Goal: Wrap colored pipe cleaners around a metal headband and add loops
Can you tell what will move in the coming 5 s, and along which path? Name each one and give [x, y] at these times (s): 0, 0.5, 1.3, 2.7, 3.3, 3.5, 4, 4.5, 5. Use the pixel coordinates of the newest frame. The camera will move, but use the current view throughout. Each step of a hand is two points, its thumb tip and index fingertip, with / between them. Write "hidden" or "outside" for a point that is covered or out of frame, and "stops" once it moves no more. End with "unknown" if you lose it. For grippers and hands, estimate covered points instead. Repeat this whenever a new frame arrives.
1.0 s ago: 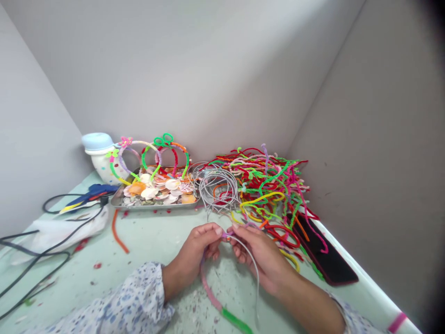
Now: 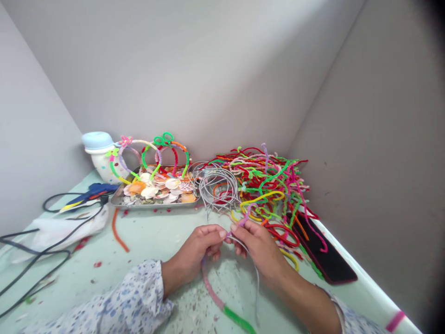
metal headband partly wrapped in green and pink: [205, 277] [204, 279] [204, 282] [203, 285] [203, 286] [204, 287] [204, 282] [207, 289] [206, 289]
purple pipe cleaner: [243, 221] [245, 218] [244, 213] [234, 208] [219, 217] [207, 234] [215, 276] [219, 273] [228, 274]
left hand: [227, 234]/[225, 245] [228, 234]/[226, 244] [229, 231]/[227, 240] [229, 233]/[226, 242] [230, 234]/[224, 240] [228, 230]/[221, 242] [224, 226]/[218, 235] [227, 232]/[224, 236] [226, 237]/[224, 238]
right hand: [231, 224]/[233, 235] [232, 225]/[234, 233] [232, 225]/[233, 234] [229, 232]/[234, 243] [231, 243]/[231, 250] [231, 245]/[233, 253] [233, 241]/[225, 242] [232, 228]/[228, 235] [232, 235]/[231, 245]

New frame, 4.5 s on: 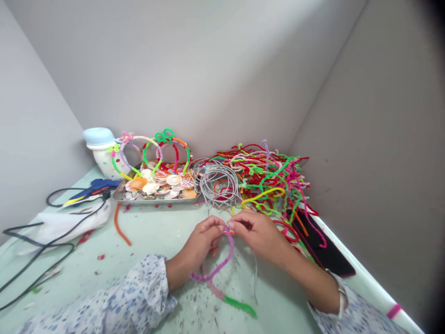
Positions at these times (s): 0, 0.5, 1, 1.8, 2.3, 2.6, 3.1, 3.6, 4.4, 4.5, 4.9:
metal headband partly wrapped in green and pink: [208, 281] [206, 281] [206, 283] [207, 284] [206, 283] [206, 283] [207, 284] [207, 281] [204, 270] stops
purple pipe cleaner: [220, 266] [228, 267] [233, 265] [228, 281] [230, 279] [230, 279] [234, 277] [236, 274] [236, 260] stops
left hand: [228, 227]/[224, 231] [227, 232]/[225, 233] [227, 231]/[224, 231] [227, 229]/[223, 230] [227, 230]/[224, 230] [226, 229]/[224, 230] [228, 229]/[225, 231] [226, 227]/[223, 230] [223, 222]/[219, 225] stops
right hand: [232, 223]/[229, 230] [232, 230]/[232, 240] [232, 232]/[229, 238] [231, 233]/[234, 236] [239, 233]/[236, 238] [233, 232]/[235, 237] [241, 232]/[235, 238] [236, 232]/[235, 236] [235, 229]/[229, 222] [239, 216]/[231, 217] [228, 230]/[225, 226]

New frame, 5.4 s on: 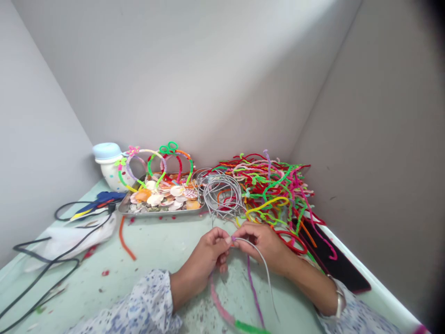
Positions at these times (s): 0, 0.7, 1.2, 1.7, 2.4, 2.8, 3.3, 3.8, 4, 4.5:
metal headband partly wrapped in green and pink: [213, 291] [208, 301] [205, 306] [216, 297] [217, 294] [216, 293] [214, 296] stops
purple pipe cleaner: [251, 281] [272, 287] [285, 290] [242, 240] [242, 228] [243, 227] [243, 226] [244, 222] stops
left hand: [234, 239]/[229, 242] [238, 247]/[233, 251] [240, 255]/[235, 255] [238, 244]/[231, 246] [237, 241]/[233, 247] stops
right hand: [235, 242]/[233, 242] [243, 246]/[236, 251] [247, 246]/[241, 254] [246, 241]/[255, 259] [238, 232]/[244, 247] [238, 233]/[242, 248] [239, 236]/[239, 247] [239, 238]/[240, 248] [239, 238]/[240, 250] [240, 240]/[244, 254]

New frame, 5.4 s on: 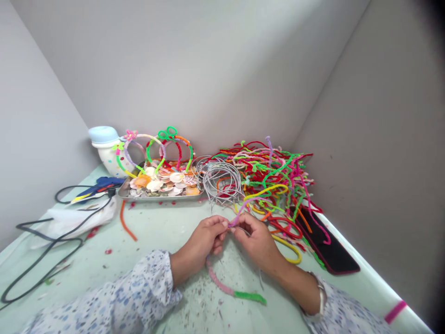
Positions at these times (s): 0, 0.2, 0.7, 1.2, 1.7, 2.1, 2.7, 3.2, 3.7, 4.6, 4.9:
purple pipe cleaner: [242, 212] [243, 213] [243, 213] [244, 215] [246, 216] [243, 210] [242, 209] [246, 206] [252, 221] [258, 229] [263, 234]

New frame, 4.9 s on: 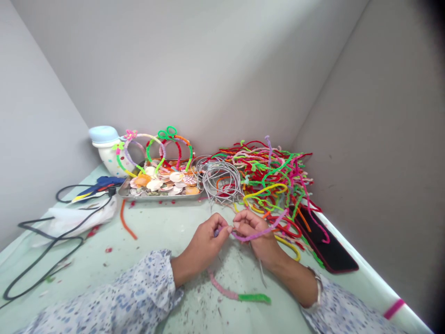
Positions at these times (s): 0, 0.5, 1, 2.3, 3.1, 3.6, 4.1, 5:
purple pipe cleaner: [262, 233] [259, 239] [264, 251] [260, 259] [256, 265] [252, 267] [266, 280] [259, 275]

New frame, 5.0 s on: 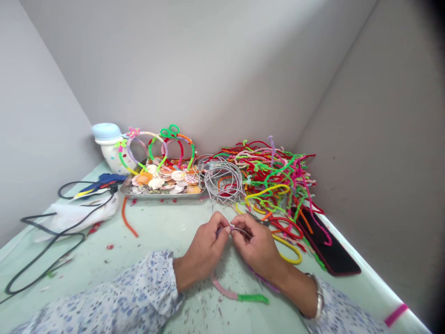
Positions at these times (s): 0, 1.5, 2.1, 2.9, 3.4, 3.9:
metal headband partly wrapped in green and pink: [216, 283] [214, 282] [214, 282] [215, 278] [212, 275] [212, 269]
purple pipe cleaner: [260, 276] [255, 259] [229, 227] [239, 216] [240, 216] [252, 212]
right hand: [235, 232]/[232, 227] [234, 223]/[231, 220] [234, 223]/[236, 220] [238, 225]/[237, 226] stops

